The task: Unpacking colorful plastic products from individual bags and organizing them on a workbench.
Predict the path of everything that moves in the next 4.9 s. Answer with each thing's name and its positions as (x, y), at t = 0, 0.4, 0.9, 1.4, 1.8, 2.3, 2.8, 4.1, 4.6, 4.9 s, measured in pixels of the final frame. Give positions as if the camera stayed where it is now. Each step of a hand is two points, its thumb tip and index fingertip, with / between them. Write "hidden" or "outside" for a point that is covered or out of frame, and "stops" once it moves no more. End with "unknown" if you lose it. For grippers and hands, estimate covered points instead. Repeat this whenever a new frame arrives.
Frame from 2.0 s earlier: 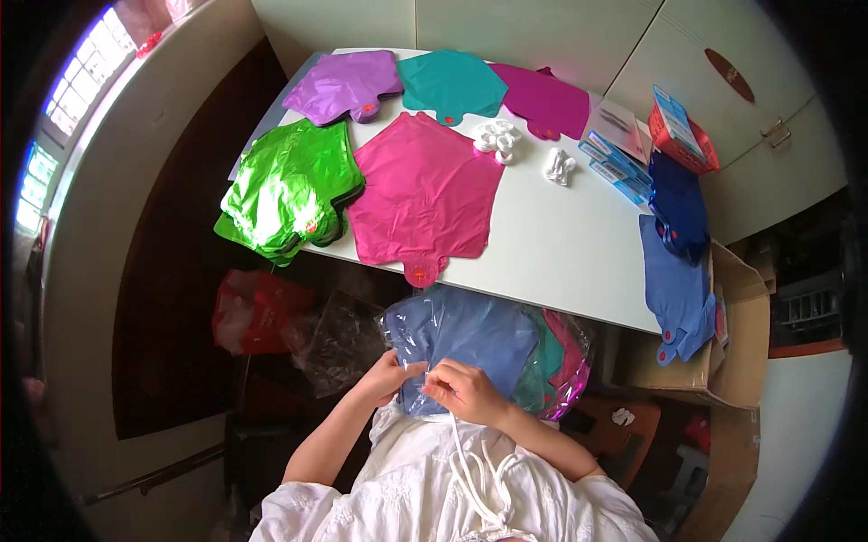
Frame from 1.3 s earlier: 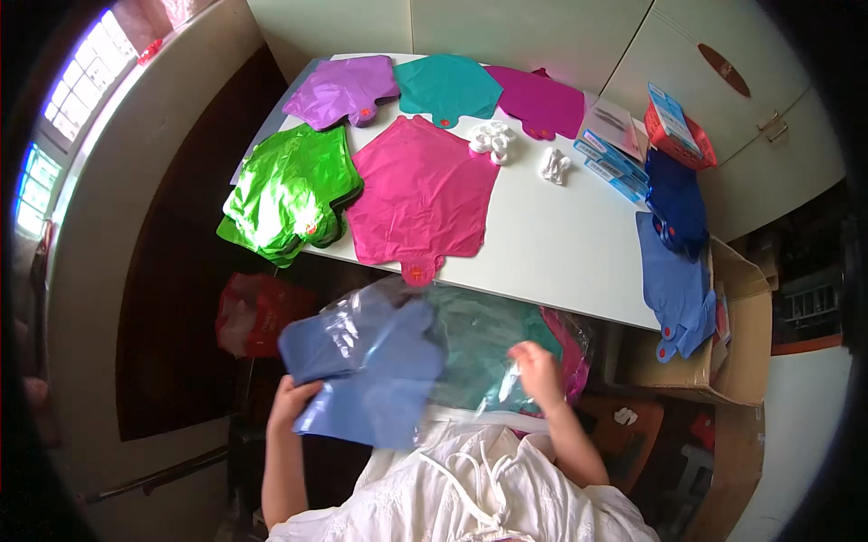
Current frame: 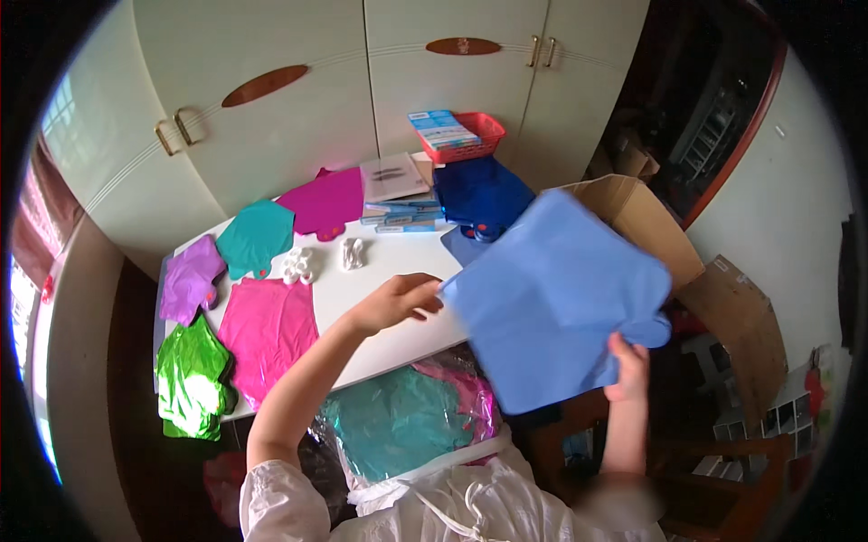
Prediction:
stack of light blue foil balloons: (556, 301) (618, 220) (526, 282) (539, 279) (538, 279) (535, 277) (547, 258) (511, 266) stops
left hand: (437, 286)/(443, 289) (503, 294)/(498, 281) (486, 282)/(490, 290) (488, 246)/(475, 224) (495, 238)/(486, 213) (475, 234)/(471, 213) (465, 232)/(461, 214) (454, 272)/(443, 265) (453, 234)/(458, 223) (446, 237)/(451, 219)
right hand: (616, 334)/(613, 317) (634, 283)/(652, 266) (559, 313)/(556, 296) (581, 305)/(581, 282) (578, 309)/(576, 287) (576, 309)/(573, 285) (592, 274)/(588, 251) (507, 331)/(514, 283) (509, 328)/(512, 292) (504, 325)/(511, 290)

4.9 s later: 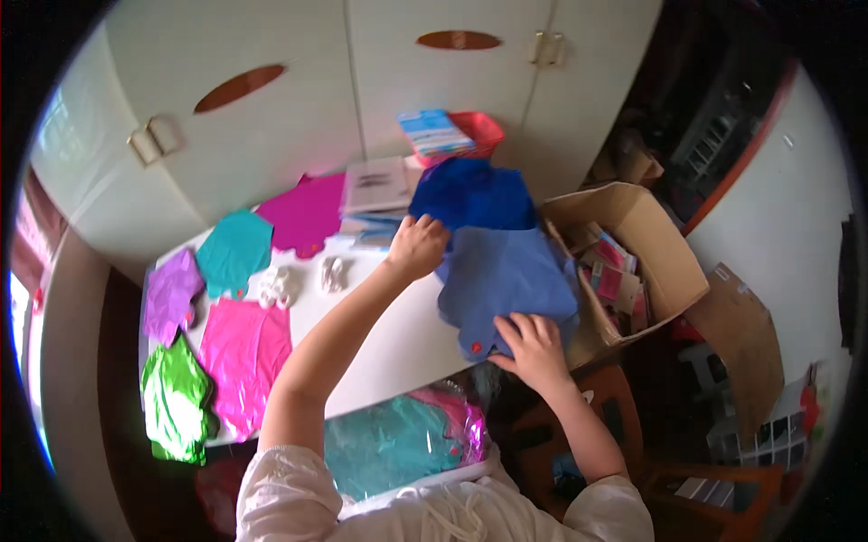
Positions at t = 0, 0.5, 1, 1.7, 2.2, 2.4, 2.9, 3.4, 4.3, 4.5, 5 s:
clear plastic bag: (393, 440) (393, 440) (352, 457) (276, 486) (336, 488) (335, 492) (269, 471) (228, 488) stops
stack of teal foil balloons: (391, 444) (391, 444) (391, 444) (391, 444) (391, 444) (391, 444) (391, 444) (391, 444) (369, 447) stops
left hand: (437, 256)/(444, 236) (327, 458)/(316, 446) (346, 480)/(303, 456) (281, 508)/(269, 500) (371, 476)/(369, 475) (378, 481)/(375, 478) (324, 487)/(322, 484) (342, 471)/(341, 469) (346, 482)/(340, 488) (347, 483)/(340, 491) (351, 487)/(345, 495)
right hand: (495, 356)/(505, 320) (446, 426)/(446, 396) (400, 451)/(385, 414) (346, 482)/(329, 476) (393, 474)/(378, 458) (391, 477)/(374, 461) (389, 486)/(372, 444) (374, 465)/(373, 462) (348, 485)/(362, 482) (348, 486)/(363, 485) (353, 491)/(366, 489)

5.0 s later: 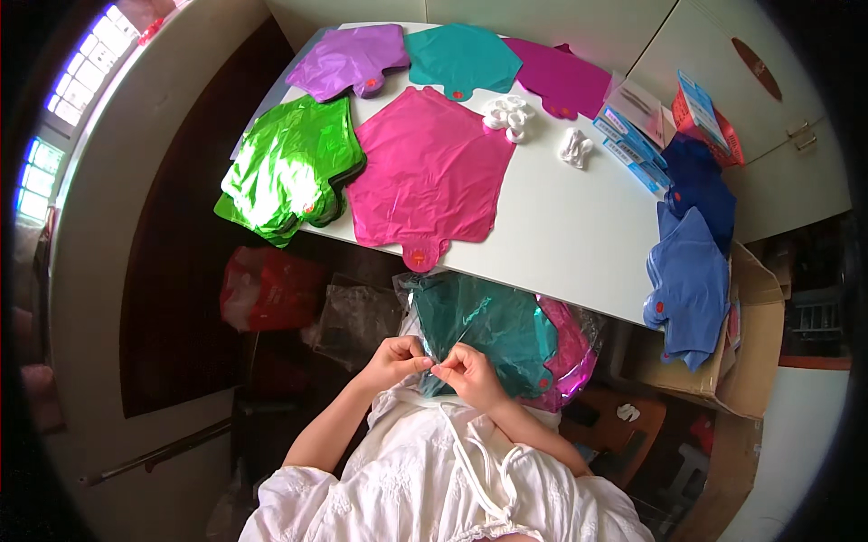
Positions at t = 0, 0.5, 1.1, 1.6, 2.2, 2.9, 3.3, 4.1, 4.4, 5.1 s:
stack of teal foil balloons: (484, 333) (486, 330) (461, 328) (452, 327) (455, 326) (453, 332) (448, 331) (419, 330) (311, 327) (408, 84)
clear plastic bag: (477, 331) (479, 328) (465, 325) (445, 323) (452, 323) (450, 329) (454, 330) (461, 333) (473, 338) (473, 338)
left hand: (430, 360)/(417, 365) (430, 349)/(421, 355) (386, 315)/(380, 329) (369, 314)/(373, 305) (407, 335)/(406, 327) (413, 350)/(414, 337) (412, 340)/(409, 319) (380, 345)/(380, 337) (275, 353)/(273, 346) (332, 66)/(346, 32)
right hand: (433, 367)/(449, 373) (424, 353)/(446, 360) (486, 348)/(505, 368) (430, 335)/(432, 344) (424, 351)/(424, 345) (503, 316)/(523, 283) (497, 313)/(517, 277) (527, 306)/(526, 303) (549, 317)/(552, 307) (473, 105)/(463, 81)

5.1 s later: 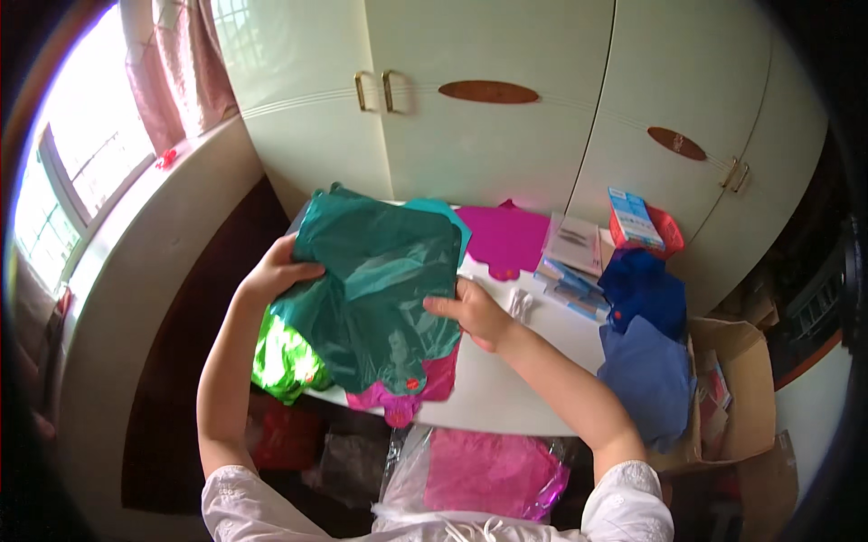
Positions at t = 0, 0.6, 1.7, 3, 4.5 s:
stack of teal foil balloons: (377, 287) (423, 229) (459, 213) (424, 238) (422, 234)
left hand: (321, 272)/(329, 239) (394, 202)/(390, 177) (385, 220)/(385, 220) (384, 226)/(384, 218) (368, 274)/(369, 255)
right hand: (423, 303)/(418, 277) (453, 232)/(455, 226) (521, 187)/(512, 184) (454, 234)/(470, 224) (459, 263)/(449, 246)

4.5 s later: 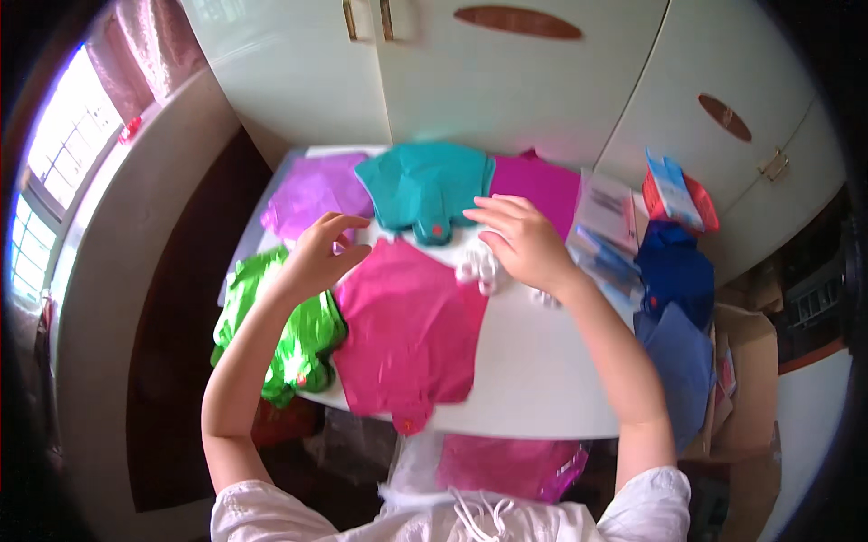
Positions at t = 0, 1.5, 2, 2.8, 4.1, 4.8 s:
clear plastic bag: (468, 465) (361, 427) (370, 438) (351, 452) (357, 498) (357, 498)
stack of pink foil balloons: (499, 465) (499, 465) (499, 465) (499, 465) (493, 454) (437, 451)
clear plastic bag: hidden (504, 461) (504, 461) (504, 461) (481, 454) (421, 453)
left hand: (366, 247)/(366, 222) (356, 444)/(348, 432) (392, 454)/(390, 447) (383, 456)/(384, 449) (431, 471)/(433, 473) (407, 491)/(414, 476)
right hand: (485, 234)/(471, 211) (468, 498)/(463, 479) (488, 500)/(491, 479) (461, 495)/(466, 496) (435, 479)/(450, 476) (417, 497)/(414, 492)

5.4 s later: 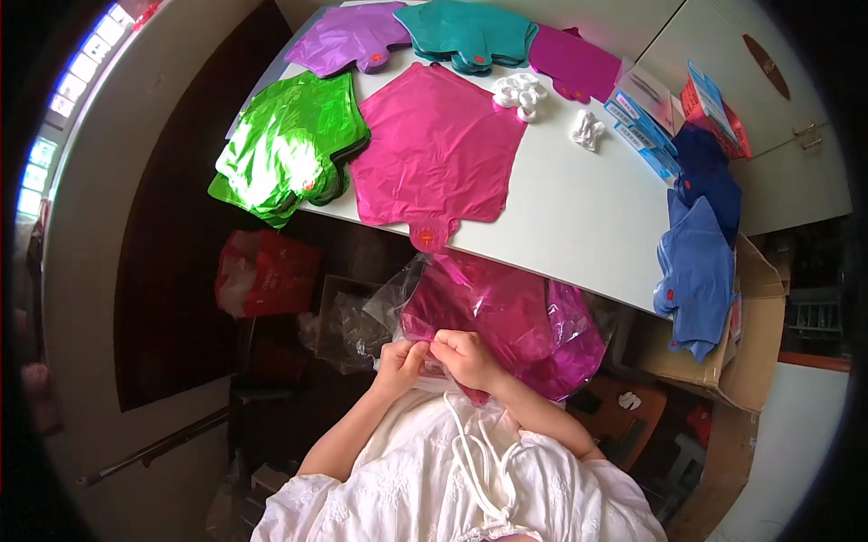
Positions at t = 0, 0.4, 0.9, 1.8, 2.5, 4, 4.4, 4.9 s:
stack of pink foil balloons: (477, 312) (466, 310) (473, 319) (472, 316) (408, 345) (425, 92) (423, 149) (437, 141)
clear plastic bag: (464, 312) (457, 313) (464, 322) (472, 316) (436, 350) (506, 331) stops
left hand: (425, 342)/(428, 355) (402, 334)/(404, 352) (402, 329)/(403, 333) (429, 328)/(429, 319) (358, 352)/(360, 333) (361, 205)/(343, 154) (367, 202)/(357, 167) (389, 176)/(382, 150)
right hand: (433, 345)/(440, 354) (484, 335)/(493, 350) (459, 338)/(474, 349) (421, 352)/(435, 355) (519, 384)/(512, 375) (495, 139)/(497, 109) (474, 178)/(472, 170) (495, 156)/(490, 149)

